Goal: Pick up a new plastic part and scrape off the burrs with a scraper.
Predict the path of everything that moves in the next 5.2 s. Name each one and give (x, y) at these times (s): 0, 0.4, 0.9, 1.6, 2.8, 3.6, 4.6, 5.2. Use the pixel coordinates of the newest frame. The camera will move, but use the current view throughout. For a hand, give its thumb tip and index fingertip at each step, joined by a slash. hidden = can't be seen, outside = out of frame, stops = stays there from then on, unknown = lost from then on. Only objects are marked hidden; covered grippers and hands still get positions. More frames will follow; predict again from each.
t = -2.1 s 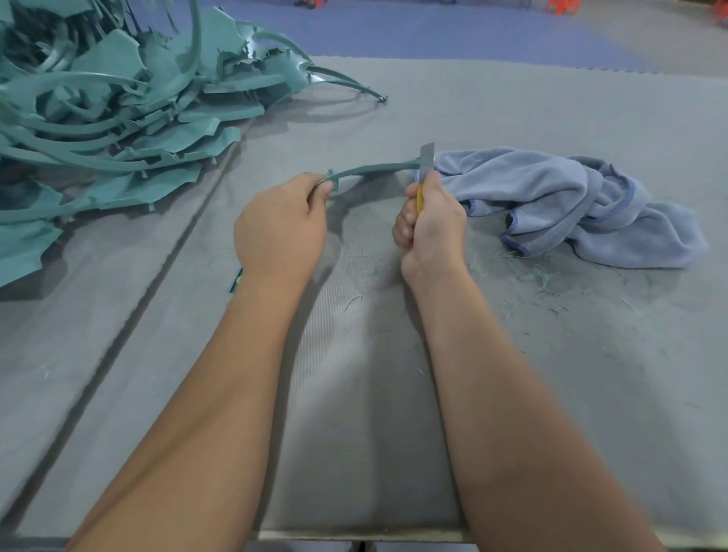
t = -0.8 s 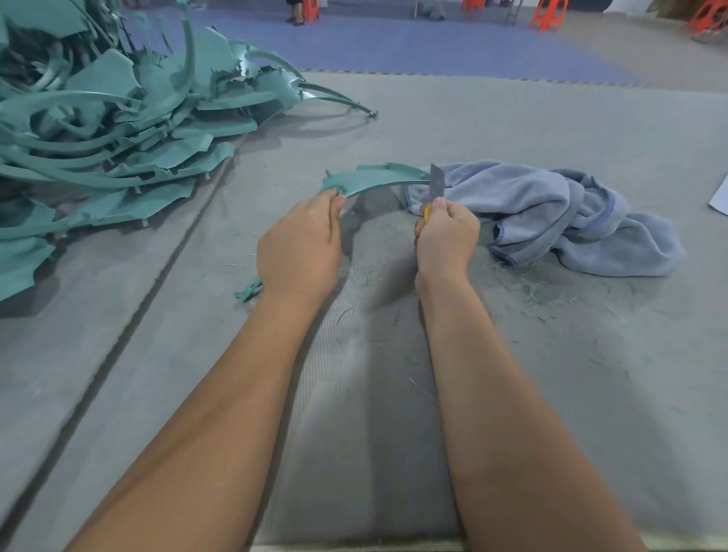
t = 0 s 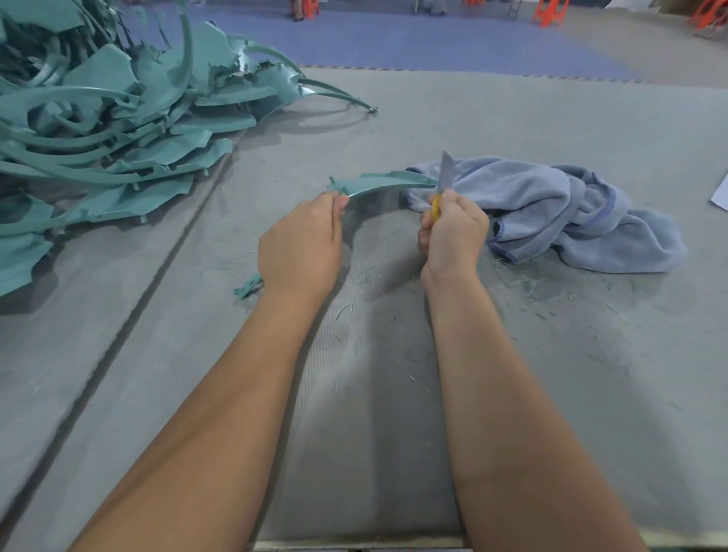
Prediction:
teal plastic part with curved arm: (379, 181) (377, 182) (387, 182) (384, 182) (381, 186) (373, 183) (364, 183) (354, 173)
yellow-handled scraper knife: (440, 191) (425, 194) (377, 207) (375, 207) (425, 195) (391, 199) (412, 187) (378, 199)
left hand: (335, 193)/(333, 207) (331, 191)/(331, 208) (340, 196)/(337, 211) (338, 196)/(334, 216) (336, 197)/(335, 208) (335, 195)/(332, 208) (330, 223)/(342, 191) (317, 203)/(320, 225)
right hand: (440, 199)/(427, 202) (429, 201)/(420, 212) (387, 204)/(379, 222) (384, 205)/(380, 224) (429, 204)/(428, 218) (401, 201)/(390, 215) (410, 187)/(399, 193) (388, 198)/(386, 225)

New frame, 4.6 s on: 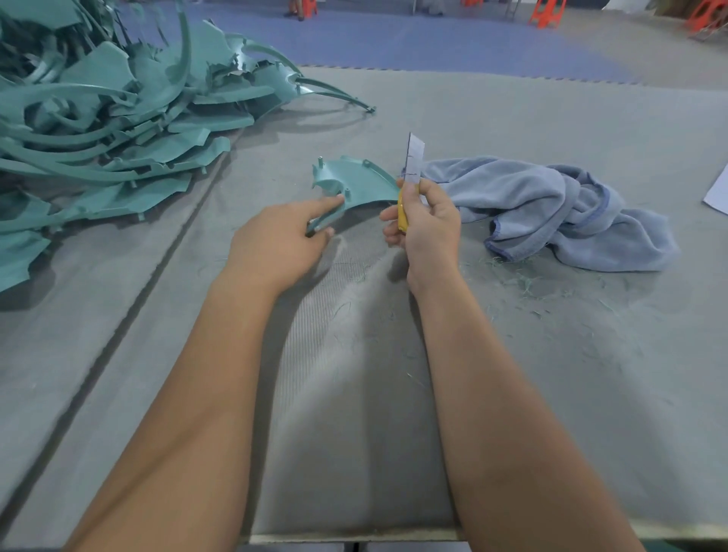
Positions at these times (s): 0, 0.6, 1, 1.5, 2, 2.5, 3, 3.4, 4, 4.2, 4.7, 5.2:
teal plastic part with curved arm: (362, 182) (352, 172) (356, 173) (355, 150) (413, 135) (385, 100) (361, 144) (334, 181) (348, 212) (364, 195) (340, 200) (337, 188)
yellow-handled scraper knife: (409, 186) (375, 197) (387, 191) (417, 180) (448, 177) (387, 157) (394, 182) (359, 187) (390, 191) (419, 191) (394, 188) (404, 183)
left hand: (328, 222)/(340, 190) (315, 201)/(318, 223) (316, 202)/(319, 220) (311, 197)/(317, 206) (322, 198)/(331, 175) (265, 172)/(295, 166) (322, 194)/(334, 199) (313, 193)/(319, 198) (286, 178)/(304, 179) (300, 172)/(316, 163) (321, 209)/(328, 188) (307, 201)/(317, 186)
right hand: (407, 186)/(396, 191) (386, 197)/(383, 223) (392, 195)/(389, 216) (418, 181)/(400, 189) (447, 179)/(434, 179) (405, 178)/(393, 187) (393, 184)/(382, 184) (369, 190)/(356, 205) (395, 193)/(392, 211) (420, 196)/(411, 206) (400, 195)/(388, 201) (412, 197)/(399, 217)

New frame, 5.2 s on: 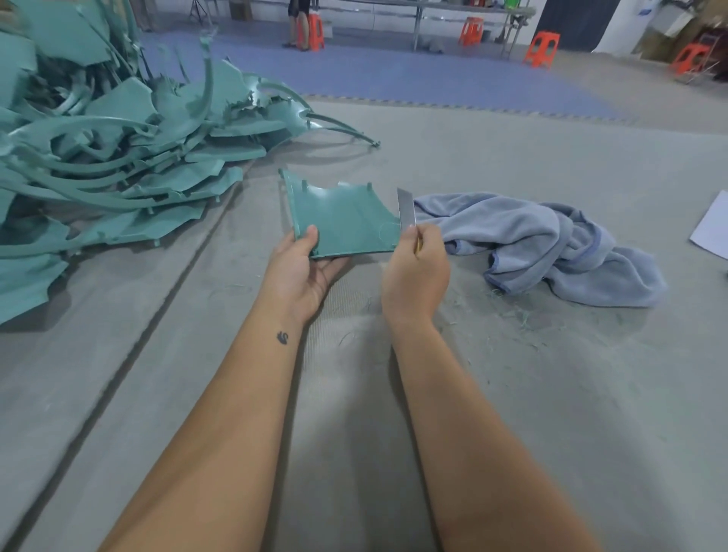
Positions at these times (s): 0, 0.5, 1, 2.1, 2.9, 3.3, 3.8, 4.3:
teal plastic part with curved arm: (345, 220) (323, 206) (320, 210) (326, 209) (343, 203) (331, 188) (329, 184) (329, 196)
yellow-handled scraper knife: (408, 219) (399, 228) (377, 232) (388, 224) (334, 254) (332, 253) (339, 250) (370, 234)
left hand: (316, 231)/(326, 218) (294, 226)/(301, 211) (295, 228)/(300, 211) (298, 226)/(308, 213) (312, 222)/(322, 225) (302, 219)/(318, 218) (307, 223)/(321, 221) (306, 225)/(317, 222)
right hand: (415, 231)/(404, 250) (406, 242)/(402, 259) (389, 238)/(388, 260) (389, 230)/(381, 244) (340, 249)/(334, 272) (342, 249)/(339, 275) (349, 245)/(344, 268) (375, 232)/(366, 254)

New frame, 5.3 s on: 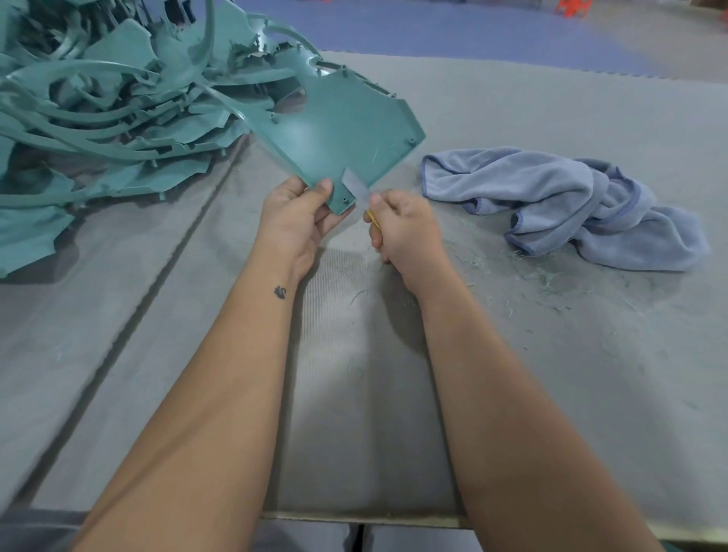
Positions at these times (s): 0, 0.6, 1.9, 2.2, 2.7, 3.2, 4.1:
teal plastic part with curved arm: (341, 131) (359, 151) (366, 143) (365, 144) (352, 160) (352, 157) (353, 170)
yellow-handled scraper knife: (364, 200) (392, 186) (357, 194) (360, 194) (418, 171) (420, 189) (411, 225)
blue-grey rag: (563, 207) (563, 207) (563, 207) (563, 207) (563, 207) (563, 207) (580, 207)
left hand: (329, 184)/(337, 173) (338, 180)/(344, 174) (332, 183)/(339, 175) (332, 185)/(339, 177) (325, 188)/(330, 180) (319, 179)/(322, 168) (331, 185)/(331, 164)
right hand: (375, 196)/(370, 222) (393, 176)/(384, 200) (366, 194)/(362, 213) (372, 193)/(365, 217) (417, 170)/(404, 187) (425, 191)/(418, 191) (533, 178)/(517, 192)

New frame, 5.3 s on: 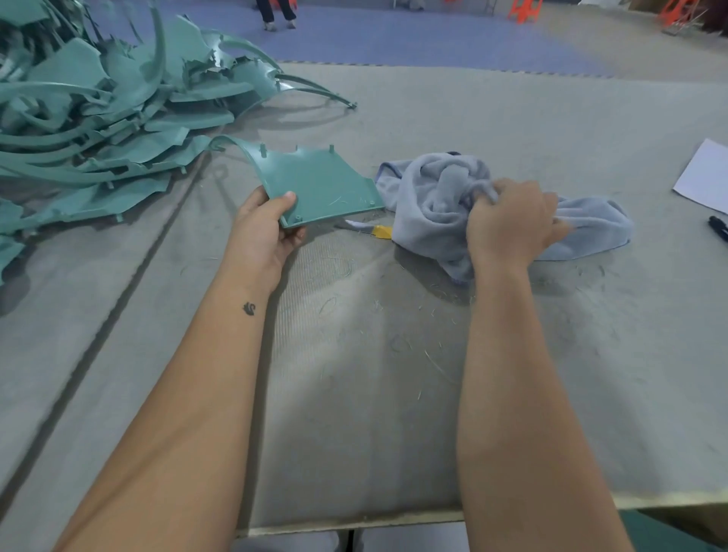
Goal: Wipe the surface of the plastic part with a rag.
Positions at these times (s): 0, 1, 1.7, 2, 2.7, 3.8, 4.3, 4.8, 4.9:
teal plastic part with curved arm: (316, 186) (316, 187) (275, 187) (283, 193) (276, 208) (296, 209) (296, 167) (275, 201) (281, 200)
blue-grey rag: (478, 214) (473, 218) (430, 226) (432, 230) (426, 235) (449, 240) (463, 234) (428, 230) (432, 230)
left hand: (292, 197)/(294, 179) (288, 197)/(293, 180) (292, 212)/(293, 193) (265, 183)/(305, 191) (239, 168)/(310, 176) (260, 182)/(294, 179) (255, 176)/(265, 172) (231, 153)/(289, 153) (213, 150)/(286, 148)
right hand: (499, 190)/(490, 194) (440, 221)/(449, 236) (313, 169)/(303, 183) (321, 215)/(308, 202) (291, 194)/(288, 174) (356, 201)/(350, 184) (404, 147)/(399, 152) (306, 179)/(303, 158) (316, 175)/(313, 157)

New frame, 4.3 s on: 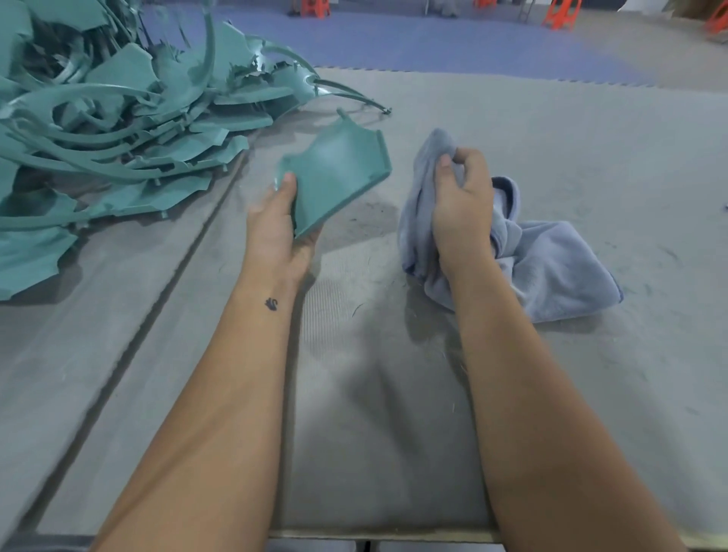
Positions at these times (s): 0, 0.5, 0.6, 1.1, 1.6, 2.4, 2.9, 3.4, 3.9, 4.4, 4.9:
teal plastic part with curved arm: (336, 171) (315, 203) (320, 203) (310, 196) (331, 175) (293, 213) (298, 207) (314, 200) (325, 199) (345, 218) (352, 211)
blue-grey rag: (506, 245) (471, 240) (473, 240) (462, 238) (459, 240) (472, 249) (469, 248) (489, 240) (478, 236) (475, 230) (484, 234)
left hand: (295, 178)/(304, 174) (276, 155)/(330, 156) (260, 152)/(328, 151) (265, 153)/(331, 144) (309, 168)/(324, 167) (239, 178)/(269, 166) (249, 179)/(275, 166) (268, 185)/(277, 168) (283, 177)/(300, 157) (293, 190)/(318, 188) (314, 189)/(328, 176)
right hand: (446, 154)/(441, 159) (347, 183)/(345, 162) (356, 179)/(353, 162) (338, 172)/(333, 169) (318, 206)/(321, 210) (370, 204)/(365, 200) (321, 241)/(315, 230) (438, 164)/(442, 164) (375, 178)/(395, 177) (454, 155)/(452, 164) (427, 170)/(427, 178)

